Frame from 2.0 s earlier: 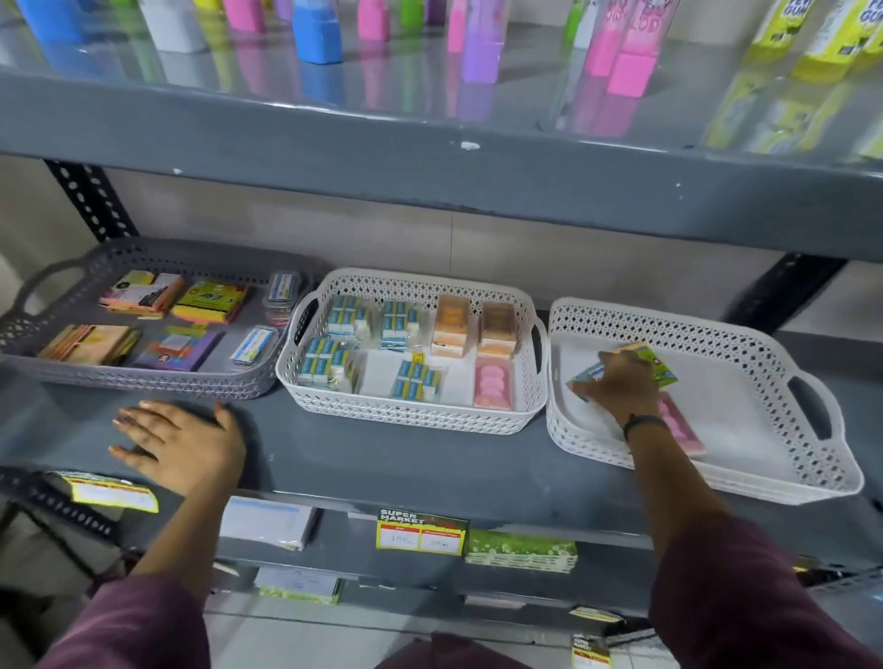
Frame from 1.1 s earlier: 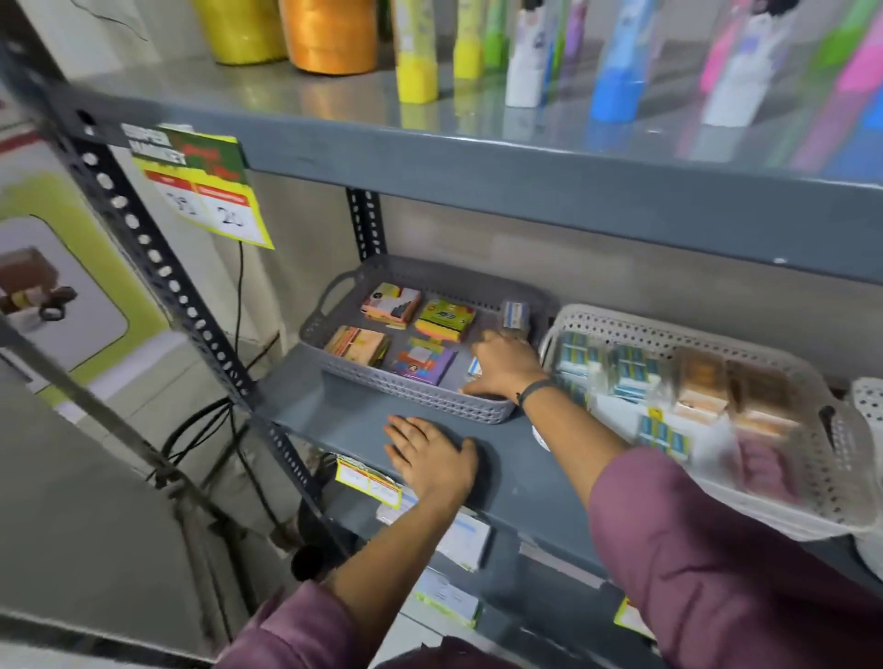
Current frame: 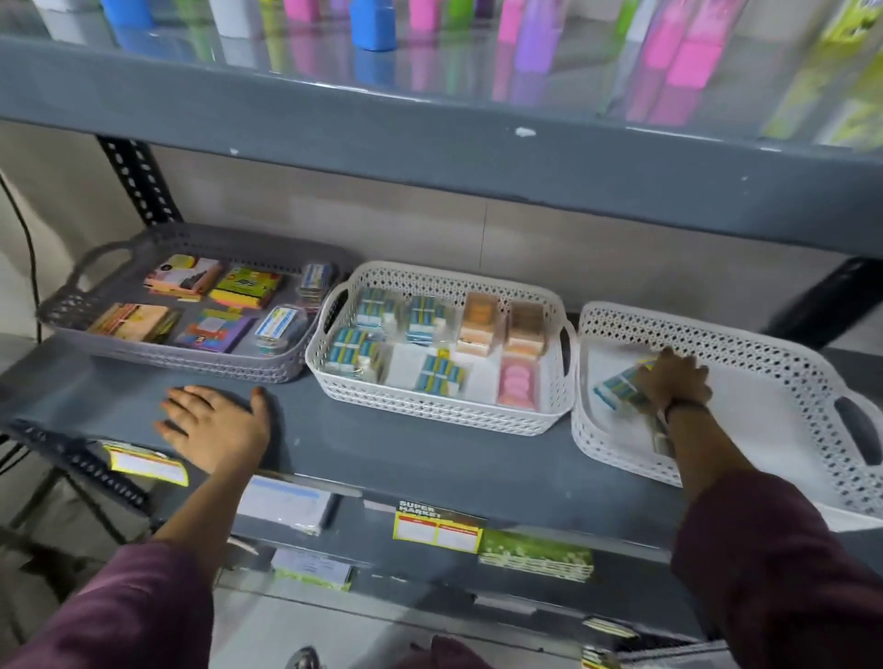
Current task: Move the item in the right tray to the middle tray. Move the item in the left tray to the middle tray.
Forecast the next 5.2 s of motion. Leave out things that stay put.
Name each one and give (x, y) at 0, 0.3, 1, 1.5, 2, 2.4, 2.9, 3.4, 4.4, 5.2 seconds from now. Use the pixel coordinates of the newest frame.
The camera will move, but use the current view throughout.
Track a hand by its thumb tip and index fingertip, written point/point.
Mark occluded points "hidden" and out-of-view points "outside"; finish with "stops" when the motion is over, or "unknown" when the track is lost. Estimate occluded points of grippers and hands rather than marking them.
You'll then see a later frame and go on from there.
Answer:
flat green and yellow packet: hidden hidden (503, 278) (185, 312) (213, 330) stops
clear pack of pink erasers: (700, 436) (700, 436) (700, 436) (700, 436) (700, 436) (700, 436) (624, 399) (543, 359) (538, 367) (538, 367)
blue striped eraser pack: (620, 389) (620, 389) (620, 389) (620, 389) (620, 389) (620, 389) (620, 389) (620, 389) (618, 385) (447, 361)
left hand: (254, 394)/(185, 395) (254, 392)/(185, 393) (253, 394)/(180, 395) (258, 396)/(186, 390) (262, 398)/(192, 389) (368, 423)/(302, 403) (407, 435)/(345, 408) stops
right hand: (643, 367)/(668, 362) (648, 363)/(661, 350) (518, 309)/(487, 271) (207, 304)/(202, 305) (251, 308)/(224, 300) (485, 348)/(471, 330) (670, 418)/(686, 411) (515, 360)/(535, 340) (602, 396)/(622, 371) (438, 366)/(437, 332)

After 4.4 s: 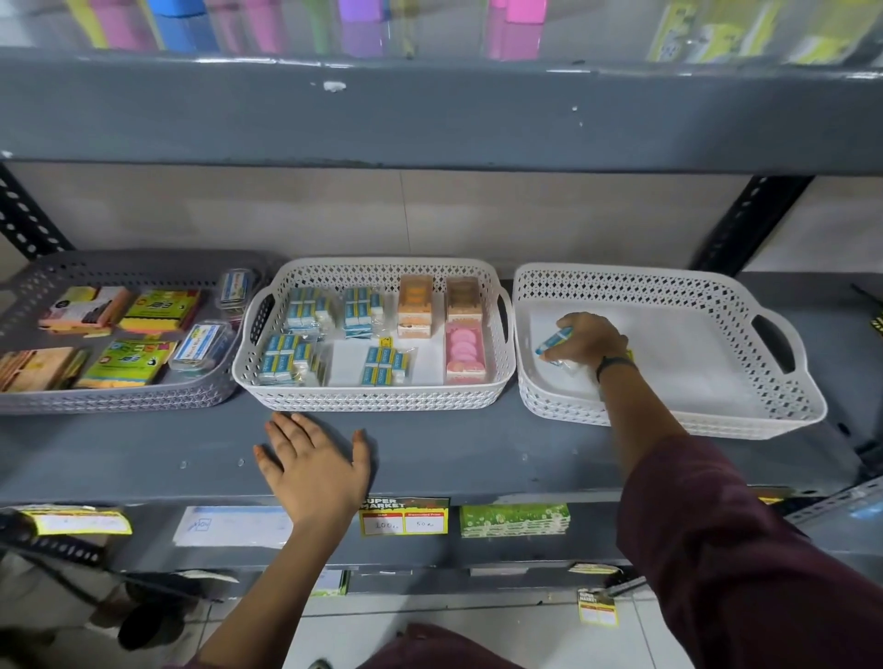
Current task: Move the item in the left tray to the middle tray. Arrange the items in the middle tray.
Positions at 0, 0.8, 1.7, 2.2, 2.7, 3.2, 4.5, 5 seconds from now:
blue striped eraser pack: (557, 342) (378, 350) (379, 362) (379, 362) (379, 362) (379, 362) hidden hidden
blue striped eraser pack: (613, 383) (613, 383) (585, 372) (409, 313) (389, 351) (383, 348) (385, 360) (385, 360)
left hand: (355, 430)/(288, 415) (354, 430)/(289, 414) (355, 431)/(291, 415) (353, 429)/(288, 412) (337, 435)/(288, 422) (433, 298)/(448, 326) (369, 300)/(366, 340) (236, 267)/(263, 306)
right hand: (546, 356)/(562, 327) (377, 356)/(371, 321) (575, 373)/(598, 368) (413, 316)/(426, 281) (399, 355)/(407, 326) (501, 280)/(472, 303) (396, 297)/(397, 320) (363, 272)/(375, 278)

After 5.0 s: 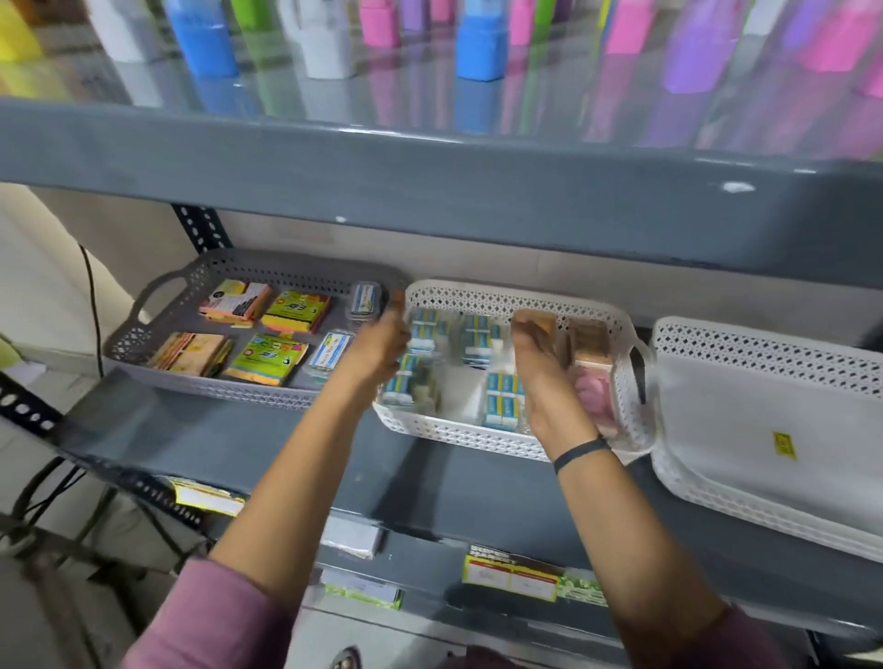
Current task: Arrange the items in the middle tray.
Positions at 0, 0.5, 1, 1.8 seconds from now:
left hand: (384, 289)/(401, 329) (302, 292)/(330, 329) (313, 294)/(341, 340) (222, 286)/(261, 330)
right hand: (507, 310)/(509, 314) (328, 282)/(347, 303) (333, 292)/(346, 319) (273, 302)/(297, 326)

